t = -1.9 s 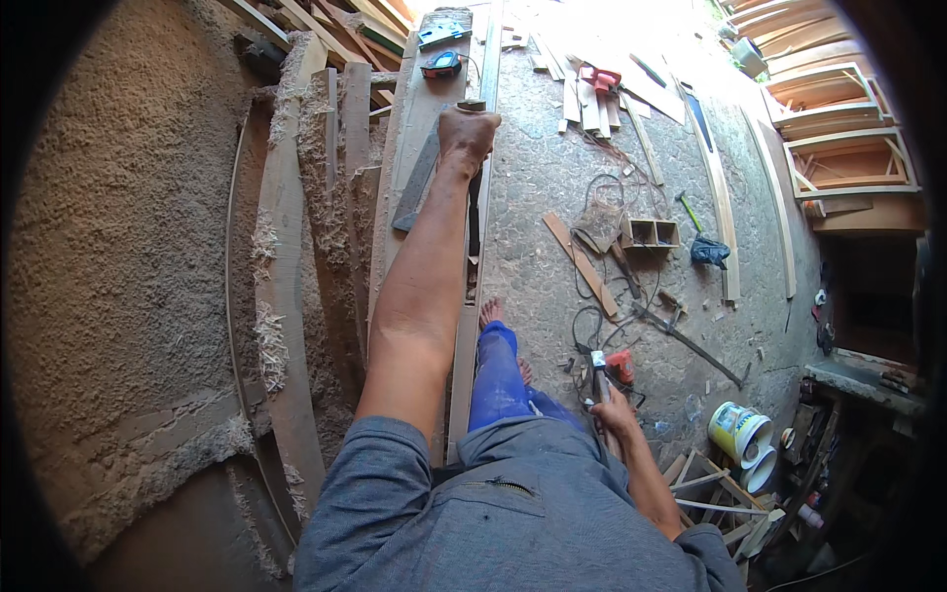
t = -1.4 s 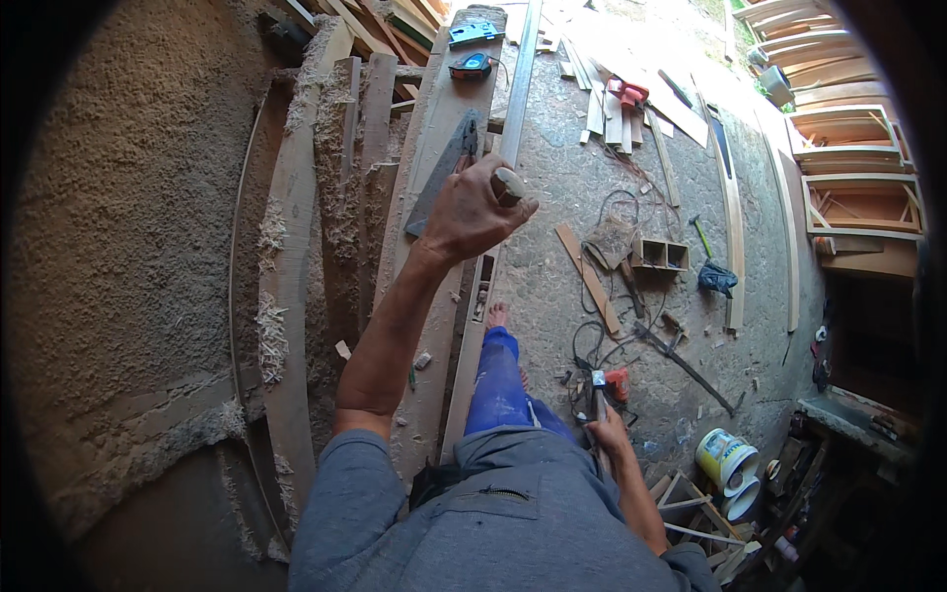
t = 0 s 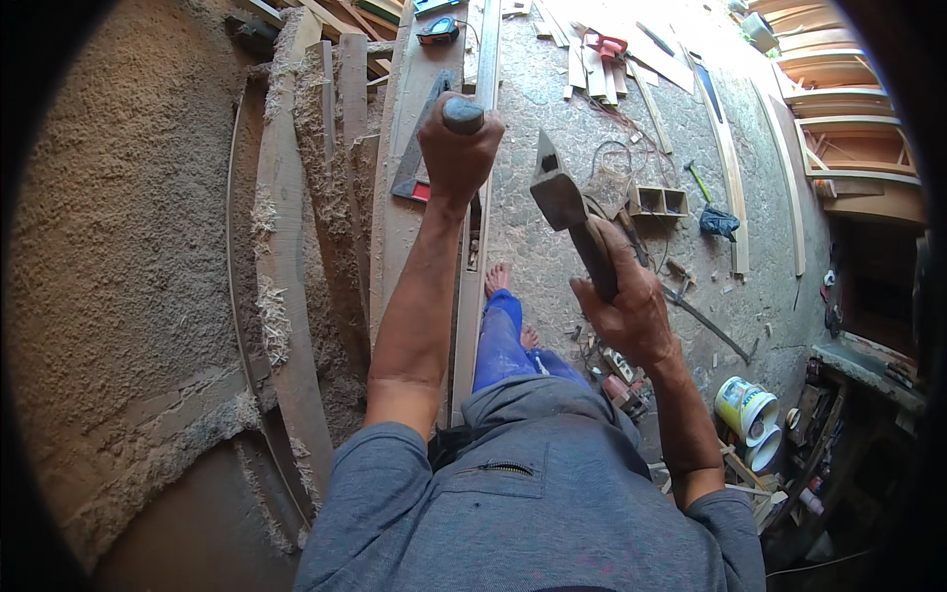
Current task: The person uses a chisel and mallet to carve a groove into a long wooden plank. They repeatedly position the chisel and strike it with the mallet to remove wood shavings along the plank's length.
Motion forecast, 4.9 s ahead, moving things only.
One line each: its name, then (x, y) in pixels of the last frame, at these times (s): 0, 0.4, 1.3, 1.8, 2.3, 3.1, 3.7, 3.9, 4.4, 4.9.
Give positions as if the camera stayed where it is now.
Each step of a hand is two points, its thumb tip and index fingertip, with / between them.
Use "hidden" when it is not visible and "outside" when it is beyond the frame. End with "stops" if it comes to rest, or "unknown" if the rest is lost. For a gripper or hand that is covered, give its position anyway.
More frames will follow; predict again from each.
chisel with wooden handle: (463, 130) (466, 149) (470, 109) (483, 96) (487, 110) (488, 113) (490, 116) (470, 146) (479, 146) (482, 146)
hatchet with wooden handle: (586, 237) (521, 136) (545, 104) outside outside (622, 15) (578, 30) (536, 123) (641, 290) (632, 77)
left hand: (489, 116)/(475, 118) (504, 112)/(498, 104) (509, 106)/(502, 103) (493, 92)/(488, 99) (502, 98)/(497, 101) (499, 103)/(494, 110) (503, 111)/(500, 116) (501, 140)/(490, 144) (507, 132)/(501, 139) (500, 132)/(490, 134)
right hand: (579, 284)/(596, 219) (558, 174)/(524, 111) (567, 137)/(553, 95) (543, 12)/outside outside (570, 36)/(572, 13) (552, 48)/(549, 19) (549, 150)/(537, 117) (626, 302)/(632, 279) (601, 84)/(616, 56)

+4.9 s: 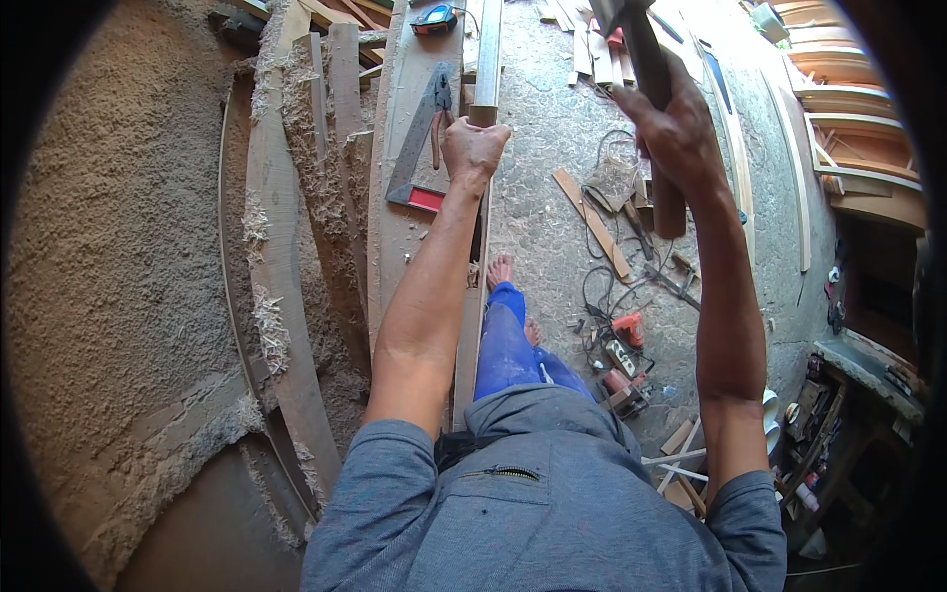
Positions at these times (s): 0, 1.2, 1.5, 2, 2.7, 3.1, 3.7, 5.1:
chisel with wooden handle: (481, 145) (416, 176) (416, 174) (413, 318) (454, 260) (505, 292) (590, 251) (557, 378)
hatchet with wooden handle: (651, 83) (612, 333) (607, 325) (599, 304) (634, 299) (650, 297) (655, 290) (655, 307)
left hand: (501, 130)/(490, 132) (468, 151)/(450, 172) (465, 148)/(448, 168) (484, 303)/(454, 275) (497, 247)/(475, 244) (549, 265)/(532, 277) (618, 244)/(602, 247) (589, 385)/(577, 386)
right hand: (616, 91)/(633, 56) (599, 347)/(604, 331) (592, 336)/(598, 321) (584, 323)/(593, 294) (621, 317)/(623, 290) (637, 319)/(641, 285) (638, 315)/(643, 271) (640, 330)/(644, 282)

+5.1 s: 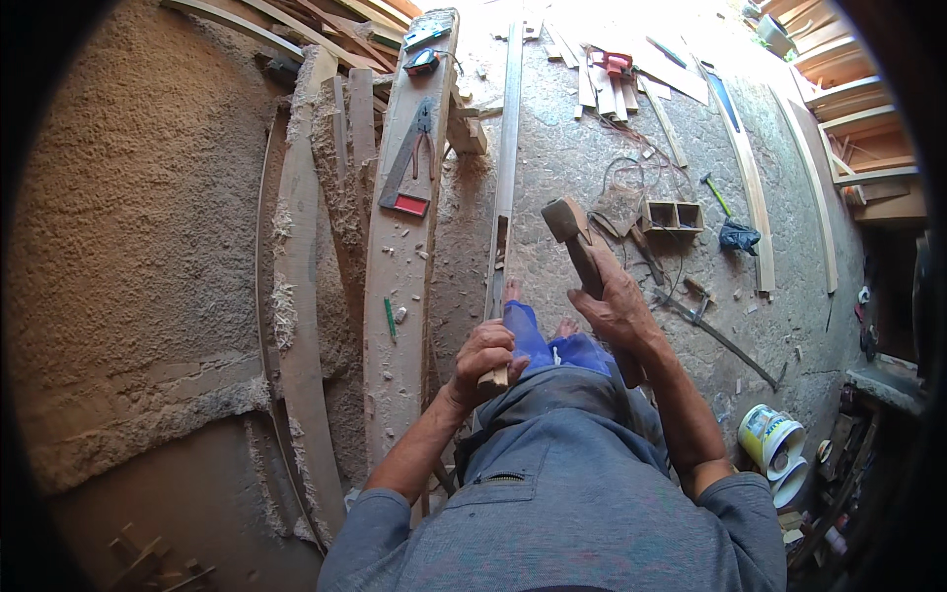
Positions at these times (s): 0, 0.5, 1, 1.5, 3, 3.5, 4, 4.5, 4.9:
chisel with wooden handle: (493, 343) (499, 334) (449, 264) (466, 283) (451, 187) (469, 180) (484, 174) (484, 133) (500, 141)
hatchet with wooden handle: (589, 275) (588, 290) (581, 293) (592, 292) (602, 287) (546, 216) (528, 157) (542, 80) (546, 113)
left hand: (529, 356)/(511, 352) (529, 350)/(513, 336) (472, 254)/(458, 265) (485, 265)/(472, 269) (483, 170)/(465, 171) (520, 187)/(505, 178) (520, 139)/(511, 125) (507, 119)/(501, 119) (517, 119)/(509, 120)
right hand: (572, 296)/(577, 253) (571, 301)/(577, 268) (559, 303)/(566, 265) (571, 307)/(578, 283) (582, 294)/(591, 280) (569, 244)/(556, 191) (559, 167)/(540, 143) (525, 99)/(533, 74) (553, 123)/(535, 100)

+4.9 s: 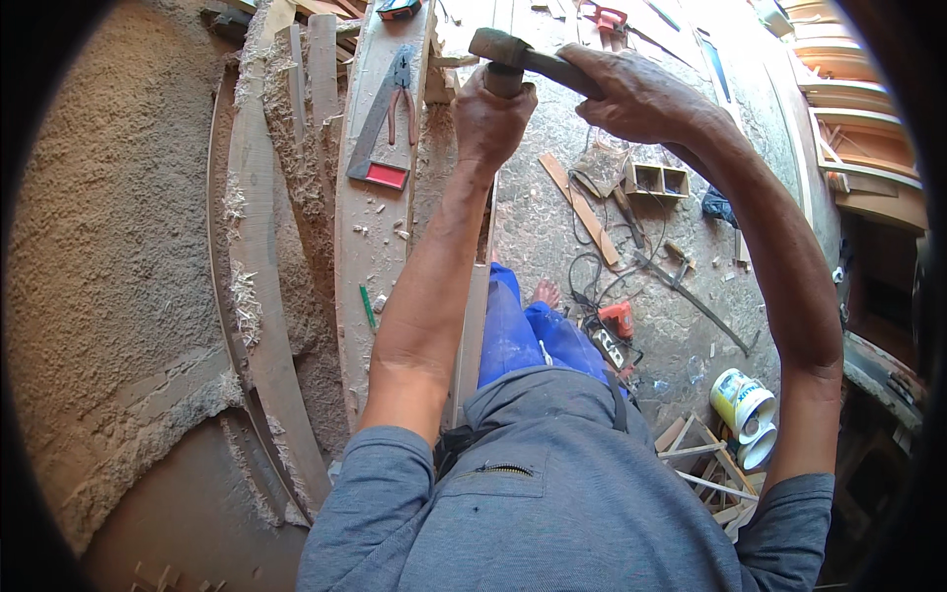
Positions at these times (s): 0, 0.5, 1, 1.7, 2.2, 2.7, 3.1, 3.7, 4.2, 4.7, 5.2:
chisel with wooden handle: (500, 101) (482, 102) (499, 92) (500, 173) (450, 111) (500, 109) (494, 109) (487, 109) (479, 113) (475, 210) (460, 204)
hatchet with wooden handle: (574, 78) (627, 33) (568, 69) (588, 70) (614, 109) (565, 69) (596, 44) (655, 49) (598, 86) (565, 195) (550, 218)
left hand: (524, 77)/(513, 76) (510, 81)/(505, 81) (525, 84)/(516, 81) (542, 161)/(527, 157) (483, 69)/(472, 78) (537, 107)/(520, 92) (531, 104)/(515, 103) (515, 81)/(507, 84) (506, 84)/(498, 86) (536, 206)/(500, 177) (525, 198)/(505, 173)
right hand: (582, 92)/(560, 60) (570, 30)/outside (582, 92)/(558, 55) (579, 102)/(568, 54) (593, 128)/(600, 95) (585, 118)/(565, 52) (592, 94)/(580, 32) (597, 39)/(595, 4) (593, 117)/(584, 68) (590, 213)/(565, 147) (594, 252)/(565, 188)

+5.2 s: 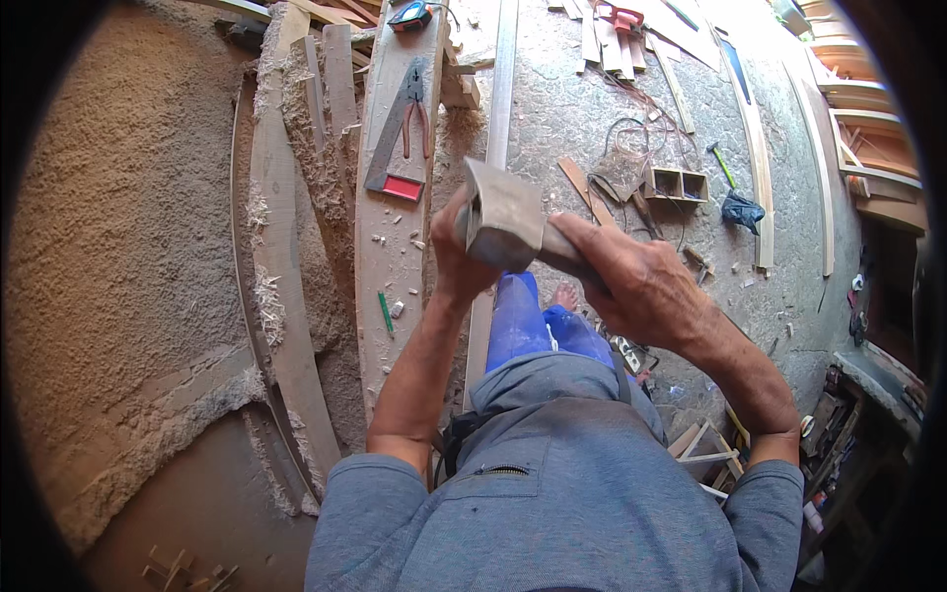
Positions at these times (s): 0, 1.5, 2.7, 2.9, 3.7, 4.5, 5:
chisel with wooden handle: (468, 226) (492, 137) (437, 224) (434, 282) (491, 306) (498, 267) (495, 270)
hatchet with wooden handle: (547, 244) (551, 115) (654, 288) (648, 303) (633, 320) (635, 329) (647, 317)
left hand: (529, 220)/(510, 196) (522, 120)/(501, 120) (503, 235)/(484, 220) (485, 273)/(484, 243) (528, 305)/(531, 294) (534, 289)/(520, 265) (537, 244)/(524, 256)
right hand: (591, 275)/(561, 216) (570, 123)/(533, 96) (640, 299)/(646, 263) (636, 317)/(639, 293) (623, 333)/(626, 313) (626, 338)/(629, 322) (636, 336)/(639, 312)

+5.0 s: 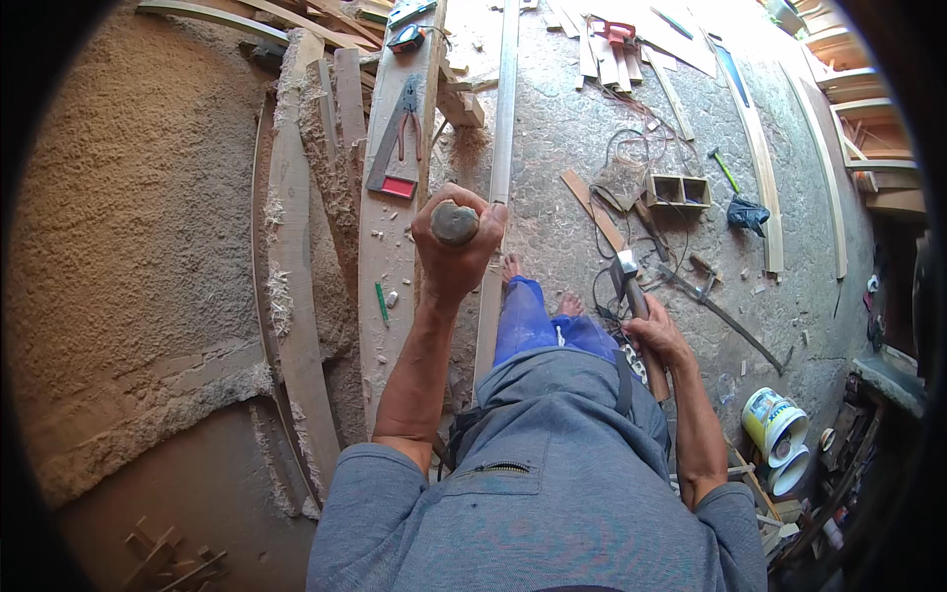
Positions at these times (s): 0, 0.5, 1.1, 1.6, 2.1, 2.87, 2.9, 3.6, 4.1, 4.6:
chisel with wooden handle: (457, 229) (467, 220) (479, 269) (488, 247) (464, 235) (400, 205) (419, 186) (454, 194) (488, 187) (491, 163)
hatchet with wooden handle: (638, 306) (625, 285) (567, 280) (546, 287) (551, 268) (629, 305) (626, 304) (621, 288) (563, 166) (569, 102)
left hand: (495, 206)/(483, 216) (509, 207)/(495, 213) (515, 254)/(499, 254) (520, 247)/(505, 239) (521, 247)/(509, 236) (502, 211)/(475, 213) (502, 184)/(475, 188) (488, 170)/(471, 177) (523, 182)/(512, 175) (521, 158)/(510, 160)
right hand: (626, 324)/(630, 302) (610, 304)/(617, 283) (560, 329)/(574, 252) (552, 334)/(570, 248) (573, 322)/(570, 269) (609, 329)/(623, 291) (607, 325)/(621, 288) (604, 310)/(618, 271) (579, 225)/(569, 133) (570, 170)/(565, 84)

